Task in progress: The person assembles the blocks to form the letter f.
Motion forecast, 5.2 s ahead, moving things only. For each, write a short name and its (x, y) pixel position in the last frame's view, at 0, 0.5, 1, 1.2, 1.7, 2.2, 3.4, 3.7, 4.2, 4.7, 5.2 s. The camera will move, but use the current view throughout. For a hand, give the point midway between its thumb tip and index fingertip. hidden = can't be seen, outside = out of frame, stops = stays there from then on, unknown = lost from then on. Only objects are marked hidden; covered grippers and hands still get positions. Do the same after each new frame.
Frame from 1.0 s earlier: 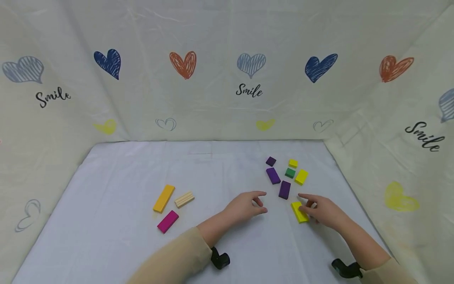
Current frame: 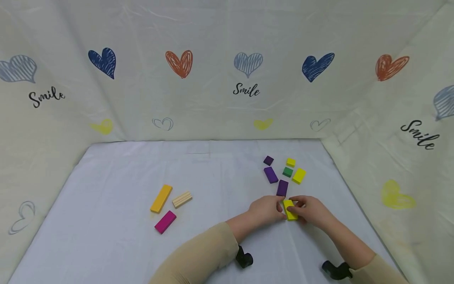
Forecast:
long yellow block: (290, 209) (286, 210) (271, 208) (261, 207) (238, 211) (229, 211) stops
left hand: (292, 209) (291, 212) (276, 210) (265, 208) (242, 212) (232, 213) (213, 206) (191, 212) (172, 223) stops
right hand: (295, 207) (293, 207) (278, 205) (268, 204) (244, 208) (235, 210) stops

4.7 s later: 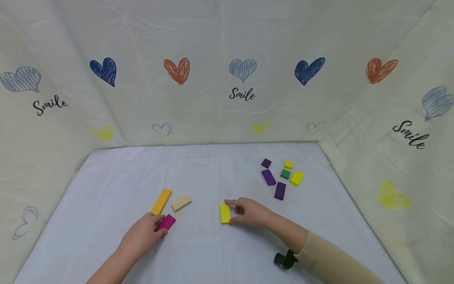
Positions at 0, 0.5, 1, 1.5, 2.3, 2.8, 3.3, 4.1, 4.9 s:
magenta block: (167, 224) (166, 225) (168, 229) (189, 203) (222, 195) (222, 198) stops
left hand: (171, 227) (173, 227) (177, 225) (195, 198) (227, 191) (228, 194) (228, 195) (227, 196) (218, 191)

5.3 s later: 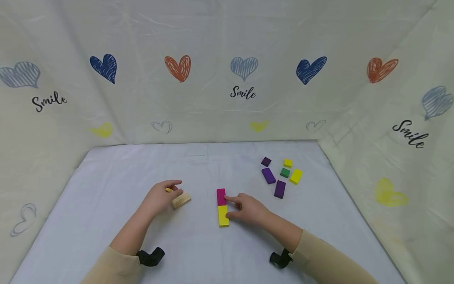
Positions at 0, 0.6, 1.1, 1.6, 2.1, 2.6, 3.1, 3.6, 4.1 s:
long orange block: (168, 190) (168, 190) (163, 200) (164, 200) (162, 201) (174, 185) (209, 174) (218, 175) (219, 178)
left hand: (187, 188) (161, 197) (166, 196) (170, 195) (169, 191) (180, 175) (213, 166) (222, 168) (223, 172)

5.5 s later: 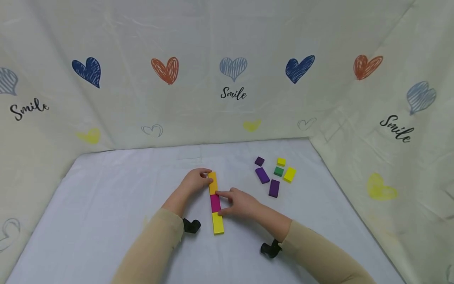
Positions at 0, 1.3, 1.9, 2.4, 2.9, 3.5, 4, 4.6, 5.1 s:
natural wood block: (175, 206) (175, 206) (176, 204) (176, 205) (178, 200) (190, 184) (197, 182) (201, 180) (201, 180)
left hand: (218, 177) (193, 182) (183, 203) (184, 205) (185, 198) (197, 185) (204, 182) (206, 181) (208, 181)

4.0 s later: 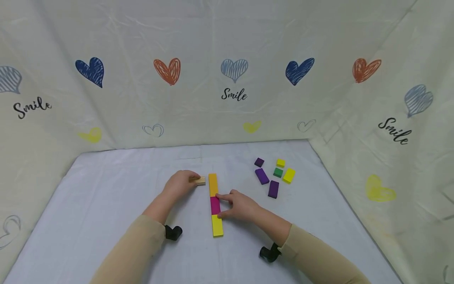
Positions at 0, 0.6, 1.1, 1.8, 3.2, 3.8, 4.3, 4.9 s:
right hand: (223, 207) (223, 208) (222, 208) (222, 209) (256, 192) (278, 187) (278, 191) (277, 194)

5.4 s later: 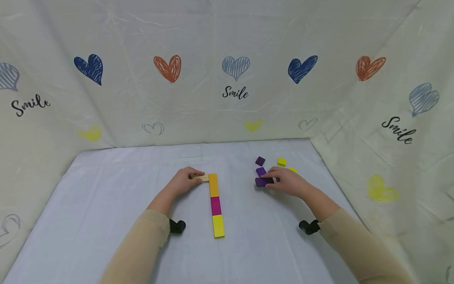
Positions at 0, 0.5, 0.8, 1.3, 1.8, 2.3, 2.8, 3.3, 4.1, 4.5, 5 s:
dark purple block: (264, 181) (242, 177) (233, 176) (226, 176) stops
bright purple block: (261, 172) (261, 172) (261, 172) (261, 172) (261, 172) (261, 172) (261, 172) (262, 175) (264, 176) (258, 168) (237, 162)
right hand: (270, 184) (247, 180) (237, 178) (230, 178) (228, 177) (242, 171) (267, 169) (269, 173) (271, 171) (264, 163) (243, 156)

